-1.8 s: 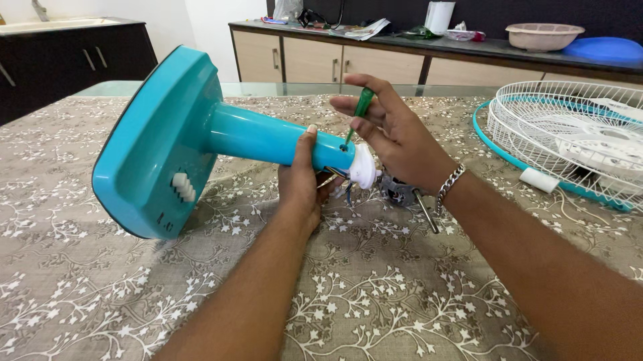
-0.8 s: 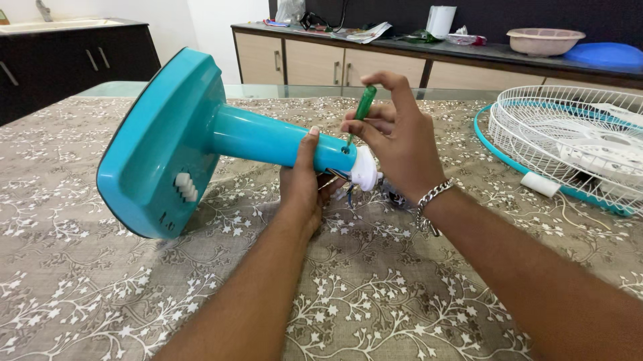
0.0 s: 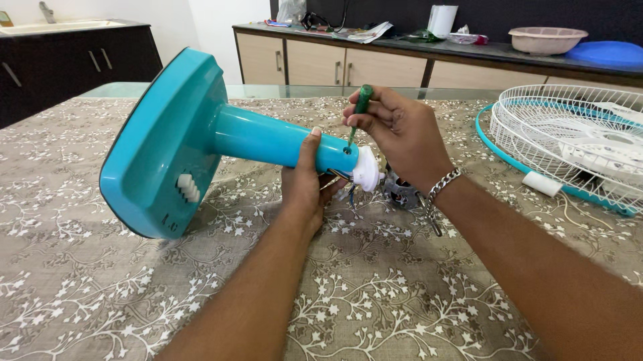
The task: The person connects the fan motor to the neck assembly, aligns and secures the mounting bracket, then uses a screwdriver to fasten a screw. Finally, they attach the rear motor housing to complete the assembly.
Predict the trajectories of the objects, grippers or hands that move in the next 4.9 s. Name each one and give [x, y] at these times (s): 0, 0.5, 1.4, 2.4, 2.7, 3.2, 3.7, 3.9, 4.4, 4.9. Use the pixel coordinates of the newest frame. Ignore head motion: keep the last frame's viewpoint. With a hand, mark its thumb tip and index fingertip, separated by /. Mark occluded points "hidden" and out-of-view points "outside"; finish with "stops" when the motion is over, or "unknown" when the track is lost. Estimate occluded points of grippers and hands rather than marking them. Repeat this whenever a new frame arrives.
green screwdriver: [359, 113] [360, 113] [360, 118] [355, 118] [359, 119] [359, 117] [368, 109] [436, 91] [446, 129] [453, 159]
right hand: [358, 117]/[350, 99] [354, 114]/[357, 91] [359, 126]/[351, 109] [349, 129]/[348, 83] [367, 115]/[355, 93] [362, 108]/[358, 88] [370, 91]/[374, 78] [450, 49]/[447, 53] [457, 167]/[459, 163] [454, 174]/[457, 170]

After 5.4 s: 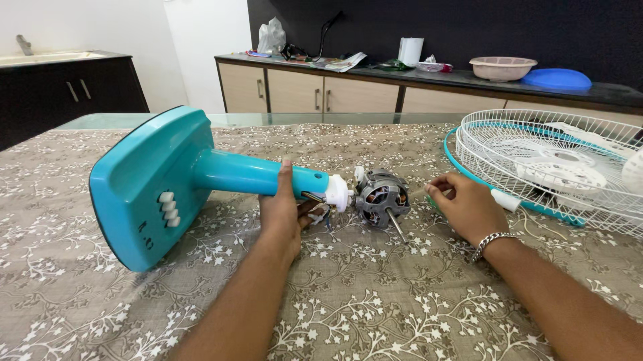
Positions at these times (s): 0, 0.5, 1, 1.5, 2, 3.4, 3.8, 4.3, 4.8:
teal fan stand with motor: [213, 170] [213, 167] [217, 151] [227, 133] [224, 133] [199, 161] [194, 169] [198, 177] [195, 188]
green screwdriver: [433, 204] hidden hidden hidden hidden [453, 211] stops
white vented motor housing: [634, 170] [634, 170] [634, 170] [634, 170] [634, 170] [634, 170] outside outside [530, 93]
left hand: [286, 163]/[289, 176] [282, 164]/[282, 171] [280, 160]/[282, 162] [273, 163]/[290, 152] [281, 148]/[277, 150] [266, 154]/[280, 152] [266, 168]/[279, 158] [265, 173]/[280, 162] [267, 176]/[276, 178]
right hand: [429, 191]/[433, 190] [417, 187]/[424, 192] [395, 188]/[405, 194] [393, 192]/[408, 185] [383, 196]/[403, 167] [450, 175]/[478, 158] [593, 114]/outside [629, 77]/outside [628, 86]/[526, 80]

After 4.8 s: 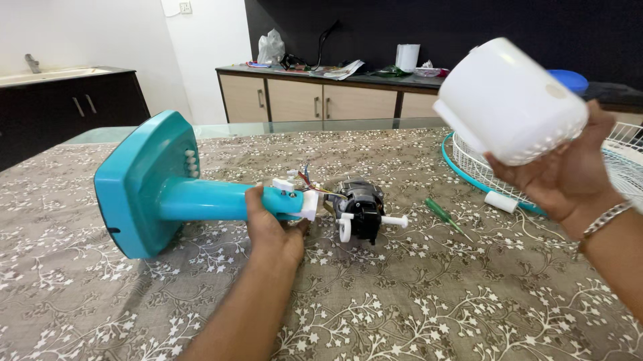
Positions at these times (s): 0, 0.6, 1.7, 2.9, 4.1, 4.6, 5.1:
teal fan stand with motor: [189, 200] [182, 201] [183, 208] [188, 196] [167, 190] [179, 190] [173, 200]
white vented motor housing: [510, 102] [420, 148] [432, 167] [449, 226] [392, 222] [369, 198] [358, 201]
left hand: [260, 185]/[270, 187] [322, 171]/[284, 160] [341, 268]/[365, 177] [254, 178]/[262, 179] [239, 168]/[245, 166] [254, 169]/[258, 164] [248, 179]/[253, 172]
right hand: [606, 93]/[510, 87] [481, 141]/[427, 150] [478, 149]/[451, 164] [493, 208]/[491, 218] [436, 216]/[434, 219] [388, 191]/[401, 203] [369, 194]/[381, 204]

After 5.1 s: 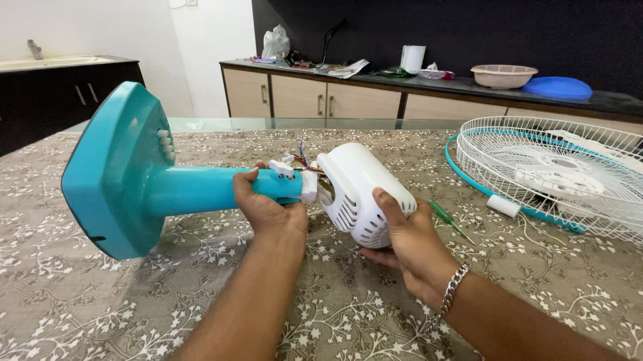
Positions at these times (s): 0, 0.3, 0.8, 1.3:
teal fan stand with motor: [175, 192] [174, 199] [160, 190] [163, 184]
white vented motor housing: [365, 195] [362, 195] [355, 185] [349, 188]
left hand: [251, 172]/[256, 165] [250, 176]/[256, 171] [241, 167]/[247, 160] [241, 163]/[247, 155]
right hand: [374, 189]/[386, 200] [377, 187]/[376, 195] [355, 187]/[394, 192] [379, 181]/[356, 197]

